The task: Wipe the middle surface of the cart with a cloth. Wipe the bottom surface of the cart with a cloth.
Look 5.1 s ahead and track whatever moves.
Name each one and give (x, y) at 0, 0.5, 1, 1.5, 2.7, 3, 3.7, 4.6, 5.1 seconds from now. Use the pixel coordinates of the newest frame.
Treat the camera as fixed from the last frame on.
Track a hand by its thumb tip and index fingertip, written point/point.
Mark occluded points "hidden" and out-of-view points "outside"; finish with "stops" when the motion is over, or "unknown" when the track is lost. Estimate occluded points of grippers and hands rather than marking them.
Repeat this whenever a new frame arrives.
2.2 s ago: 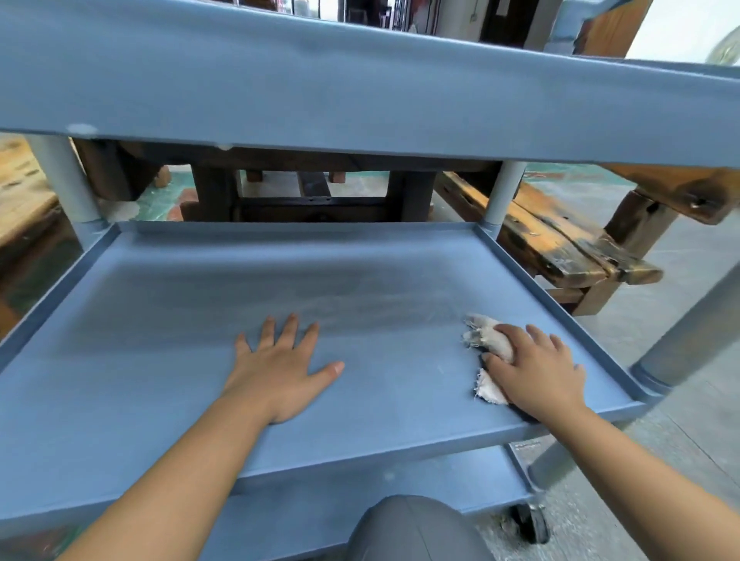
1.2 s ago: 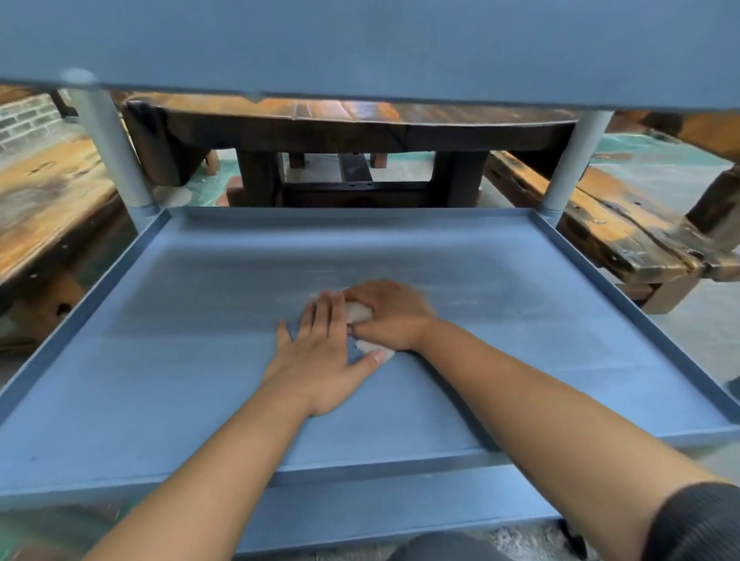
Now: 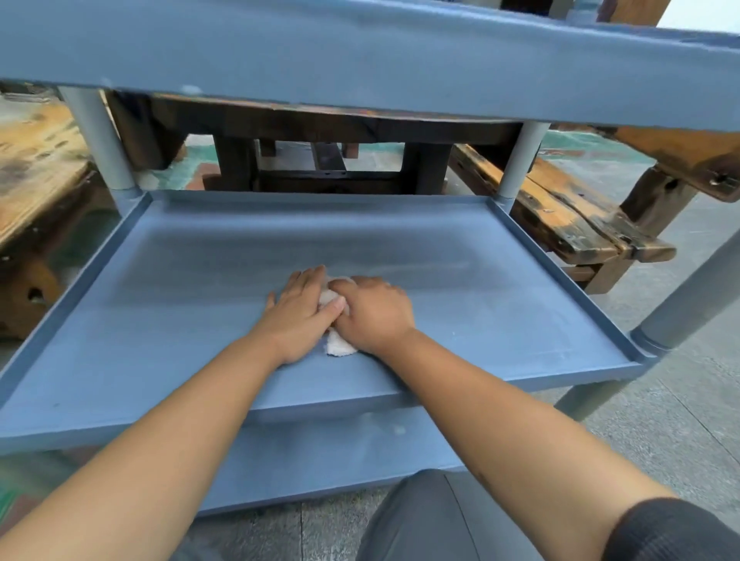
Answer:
white cloth: (335, 315) (431, 312) (171, 347) (186, 381) (215, 464) (213, 450) (222, 375) (224, 414) (313, 367)
left hand: (337, 297)/(320, 267) (203, 352)/(187, 312) (167, 334)/(173, 308) (164, 335)/(189, 329) (205, 483)/(189, 447) (198, 482)/(167, 458) (201, 485)/(165, 456) (227, 479)/(199, 440) (246, 468)/(227, 433)
right hand: (337, 313)/(335, 295) (414, 320)/(433, 299) (151, 380)/(148, 335) (166, 394)/(153, 354) (222, 458)/(226, 426) (208, 466)/(216, 421) (206, 398)/(214, 369) (237, 420)/(225, 401) (303, 372)/(312, 356)

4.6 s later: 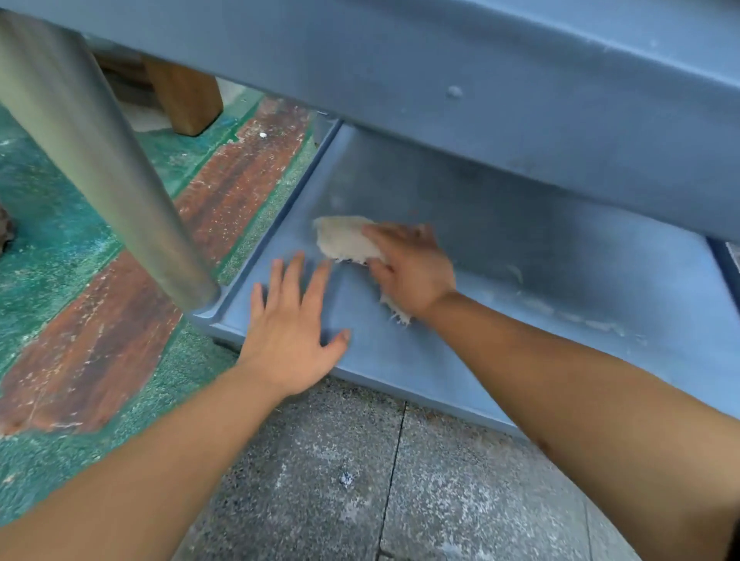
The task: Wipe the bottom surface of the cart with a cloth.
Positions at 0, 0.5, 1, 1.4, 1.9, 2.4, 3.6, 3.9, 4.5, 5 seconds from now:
white cloth: (358, 248) (481, 243) (346, 319) (418, 293) (705, 350) (493, 279) (708, 390) (528, 341) (296, 302) (262, 345)
left hand: (346, 331)/(323, 263) (372, 329)/(354, 274) (365, 315)/(339, 264) (370, 325)/(340, 265) (461, 378)/(443, 313) (456, 379)/(437, 310) (405, 360)/(389, 300) (403, 361)/(387, 294) (280, 295)/(280, 264) (298, 287)/(288, 258)
right hand: (373, 261)/(364, 231) (469, 243)/(481, 228) (344, 330)/(332, 302) (427, 300)/(428, 268) (704, 365)/(718, 366) (489, 292)/(495, 266) (682, 402)/(716, 383) (511, 370)/(531, 323) (279, 341)/(279, 297) (263, 350)/(256, 317)

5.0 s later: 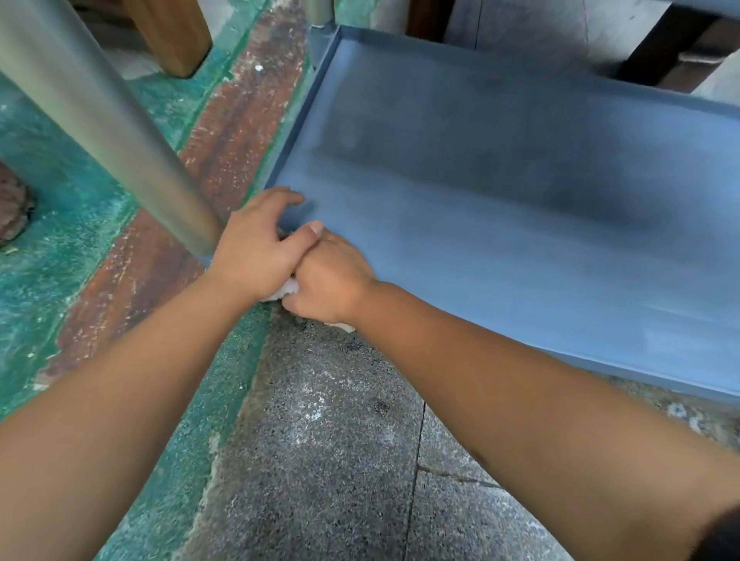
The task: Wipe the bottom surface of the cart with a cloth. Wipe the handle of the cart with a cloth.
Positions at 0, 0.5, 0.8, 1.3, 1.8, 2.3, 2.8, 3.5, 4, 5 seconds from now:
white cloth: (287, 289) (499, 200) (648, 185) (404, 128) (574, 136) (518, 132) (370, 231) (390, 292) (326, 292) hidden
left hand: (315, 225)/(302, 197) (370, 251)/(348, 217) (380, 268)/(358, 221) (385, 271)/(356, 216) (388, 270)/(354, 216) (392, 275)/(365, 218) (389, 272)/(343, 206) (366, 291)/(360, 241) (315, 270)/(316, 212) unknown
right hand: (288, 293)/(277, 261) (505, 217)/(501, 179) (629, 201)/(646, 185) (405, 158)/(394, 122) (578, 152)/(593, 121) (502, 153)/(510, 115) (381, 258)/(362, 221) (388, 294)/(387, 257) (328, 334)/(341, 283) unknown

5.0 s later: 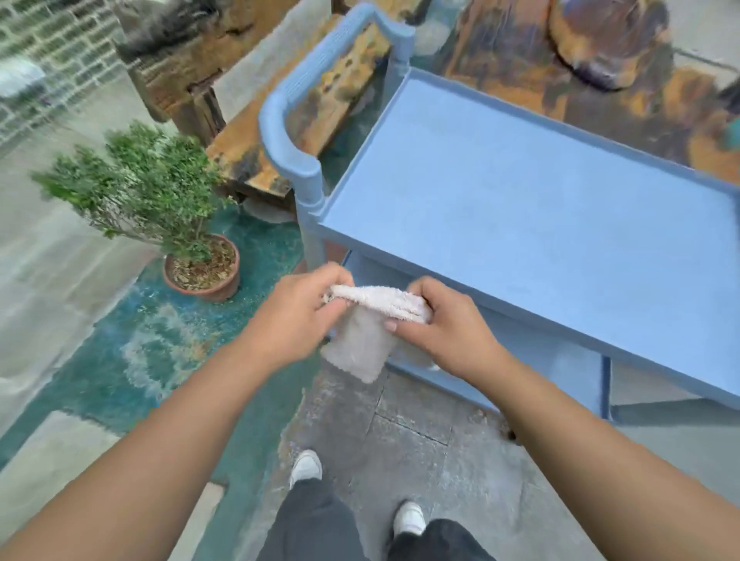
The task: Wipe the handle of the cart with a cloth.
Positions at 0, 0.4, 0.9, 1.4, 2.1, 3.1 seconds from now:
white cloth: (368, 324) (337, 278) (301, 208) (331, 102) (321, 82) (328, 55)
left hand: (340, 304)/(349, 298) (314, 181)/(315, 171) (257, 75)/(260, 78) outside (270, 21)/(279, 30) (331, 72)/(331, 23)
right hand: (384, 325)/(410, 315) (404, 306)/(403, 307) (396, 259)/(407, 271) (420, 159)/(425, 167) (393, 97)/(396, 91) (331, 41)/(350, 51)

